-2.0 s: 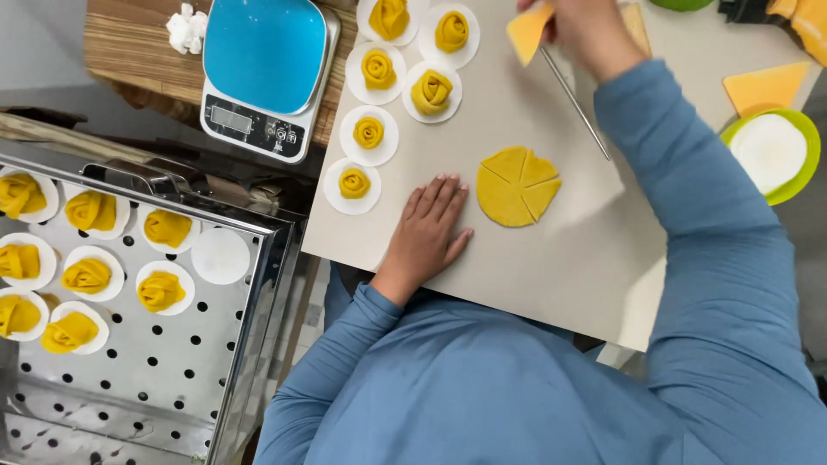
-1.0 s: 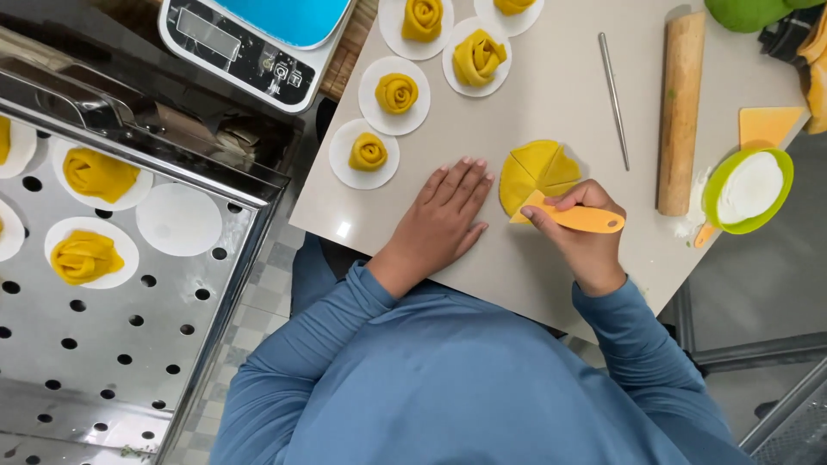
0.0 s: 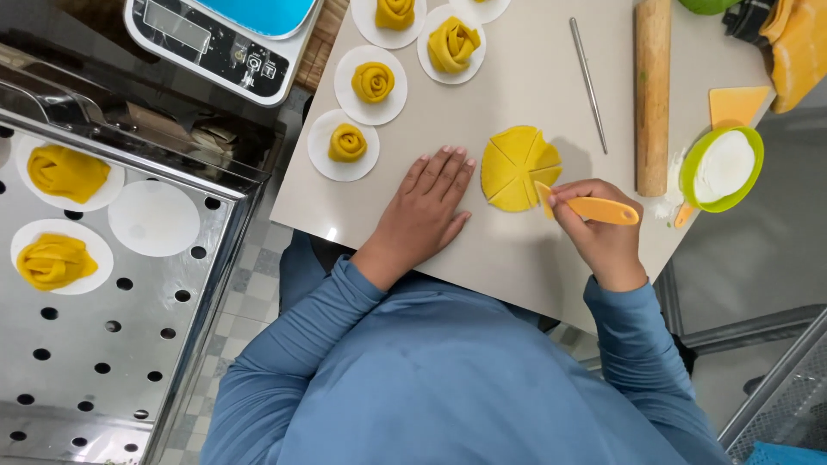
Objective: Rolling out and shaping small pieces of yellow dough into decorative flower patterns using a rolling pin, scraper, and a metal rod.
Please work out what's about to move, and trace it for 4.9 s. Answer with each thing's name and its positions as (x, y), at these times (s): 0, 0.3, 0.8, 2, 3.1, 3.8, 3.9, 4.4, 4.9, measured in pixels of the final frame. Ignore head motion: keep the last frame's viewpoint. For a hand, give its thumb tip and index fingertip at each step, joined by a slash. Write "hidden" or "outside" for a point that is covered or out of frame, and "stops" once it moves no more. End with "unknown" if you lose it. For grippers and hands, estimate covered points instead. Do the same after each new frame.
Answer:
orange plastic scraper with handle: (585, 207) (574, 198) (565, 198) (609, 152) stops
left hand: (469, 213)/(474, 164) (469, 213)/(474, 163) (469, 212)/(474, 162) (475, 214)/(477, 165) (527, 195)/(522, 142) (528, 193)/(525, 136) (530, 191)/(524, 134) (527, 191)/(526, 133) (533, 196)/(525, 137)
right hand: (549, 196)/(563, 199) (544, 191)/(546, 188) (537, 193)/(540, 189) (523, 130)/(523, 110) (544, 155)/(535, 145) (545, 155)/(531, 144) (540, 155)/(529, 142) (524, 167)/(529, 136) (532, 164)/(535, 137)

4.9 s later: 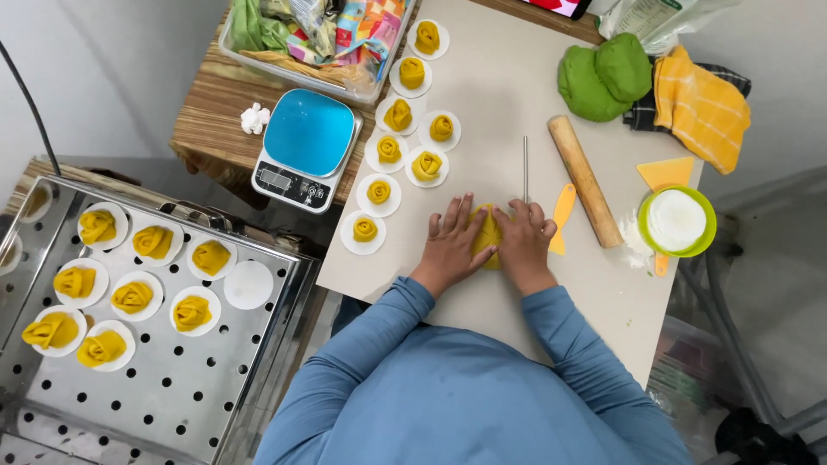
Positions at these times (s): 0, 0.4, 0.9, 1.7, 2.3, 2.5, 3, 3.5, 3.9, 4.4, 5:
left hand: (495, 250)/(483, 211) (486, 244)/(477, 212) (479, 243)/(472, 212) (471, 241)/(462, 218) (466, 241)/(460, 219) (465, 241)/(459, 219) (466, 243)/(458, 211) (476, 245)/(475, 214) (478, 245)/(476, 213) (478, 246)/(476, 213) (491, 238)/(482, 206)
right hand: (498, 231)/(495, 213) (502, 230)/(489, 211) (496, 221)/(480, 215) (485, 229)/(477, 221) (486, 224)/(472, 219) (479, 229)/(469, 222) (486, 223)/(471, 216) (499, 221)/(482, 217) (501, 218)/(484, 213) (506, 212)/(488, 210) (509, 211)/(494, 211)

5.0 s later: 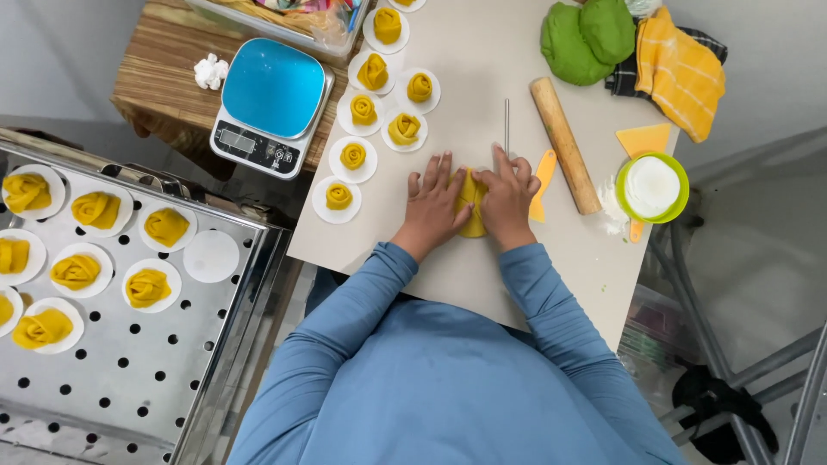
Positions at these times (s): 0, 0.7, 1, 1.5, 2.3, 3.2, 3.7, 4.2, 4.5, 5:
thin metal rod: (507, 132) (507, 132) (507, 132) (507, 132) (509, 151) (509, 149) (508, 146) stops
left hand: (471, 206)/(462, 173) (459, 207)/(450, 179) (458, 208)/(451, 184) (454, 208)/(450, 181) (452, 211)/(445, 190) (452, 210)/(447, 185) (458, 208)/(450, 182) (468, 213)/(462, 179) (474, 205)/(473, 174) (471, 193)/(476, 163)
right hand: (490, 178)/(474, 179) (480, 190)/(469, 175) (466, 193)/(463, 178) (470, 194)/(462, 181) (502, 216)/(513, 198) (499, 206)/(506, 203) (499, 210)/(509, 191) (490, 188)/(496, 179) (488, 186)/(492, 186) (529, 59)/(534, 53)

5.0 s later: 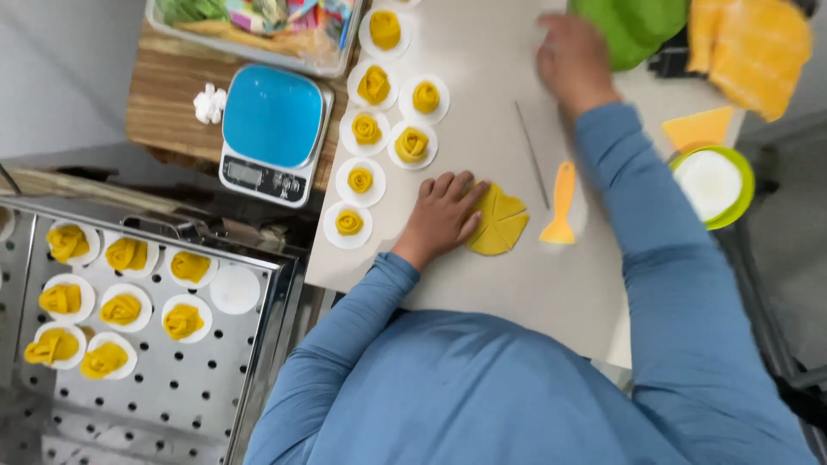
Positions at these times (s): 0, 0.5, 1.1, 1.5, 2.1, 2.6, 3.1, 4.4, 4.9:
left hand: (480, 212)/(485, 179) (481, 204)/(487, 174) (480, 200)/(480, 176) (479, 193)/(477, 180) (480, 199)/(478, 195) (481, 207)/(477, 204) (477, 206)/(482, 199) (482, 204)/(491, 191) (485, 202)/(487, 196)

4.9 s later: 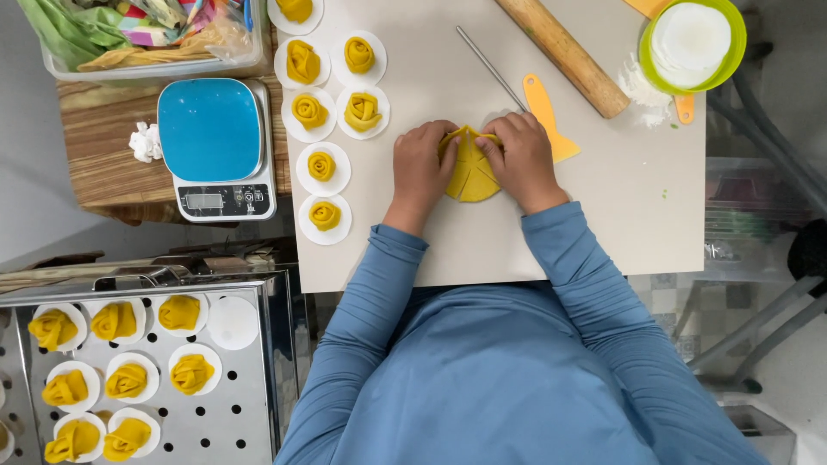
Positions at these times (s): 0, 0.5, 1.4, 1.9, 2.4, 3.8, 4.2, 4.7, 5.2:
flat yellow dough disc with slits: (472, 164) (471, 163) (468, 166) (468, 166) (468, 166) (451, 150) (452, 163) stops
thin metal rod: (492, 70) (492, 70) (493, 64) (471, 63) (460, 119) (477, 107) (468, 92) (471, 96) (464, 88)
left hand: (455, 136)/(455, 129) (456, 133)/(455, 120) (452, 202)/(431, 170) (458, 188)/(431, 157) (459, 179)/(426, 138) (461, 186)/(437, 142) (448, 171)/(421, 123) stops
right hand: (475, 135)/(487, 137) (482, 132)/(486, 127) (511, 140)/(518, 117) (499, 77)/(503, 80) (476, 124)/(485, 116) (460, 166)/(451, 132) (446, 146)/(434, 114) (451, 150)/(436, 117) (445, 144)/(431, 109)

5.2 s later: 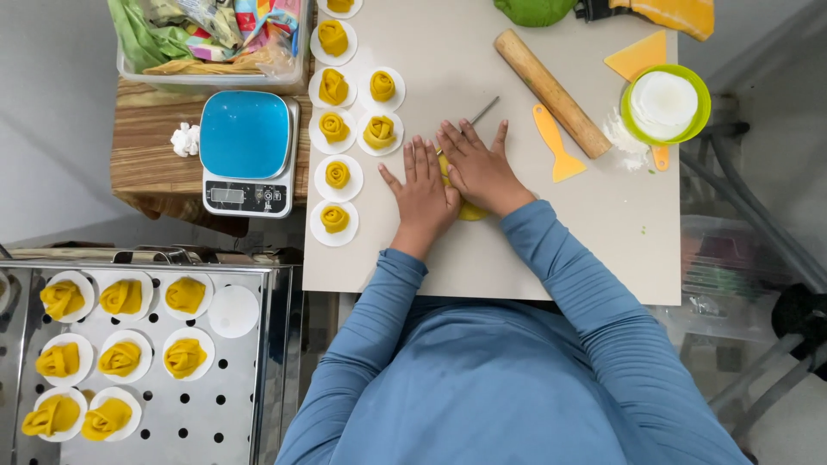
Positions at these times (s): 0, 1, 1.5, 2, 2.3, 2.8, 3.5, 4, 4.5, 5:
flat yellow dough disc with slits: (454, 185) (471, 182) stops
thin metal rod: (470, 124) (470, 136) (501, 122) stops
left hand: (449, 191)/(429, 147) (445, 180)/(436, 140) (438, 181)/(446, 155) (445, 183)/(455, 166) (447, 184)/(458, 165) (473, 175)/(470, 175) (462, 182)/(460, 181) (461, 185)/(459, 184) (472, 198)/(468, 193) (461, 191)/(457, 179)
right hand: (450, 168)/(440, 138) (478, 133)/(482, 133) (505, 157)/(506, 151) (486, 168)/(493, 166) (484, 169)/(489, 168) (477, 176)/(483, 168) (475, 176)/(484, 183) (474, 170)/(486, 186) (474, 173)/(485, 185) (483, 169)/(489, 183)

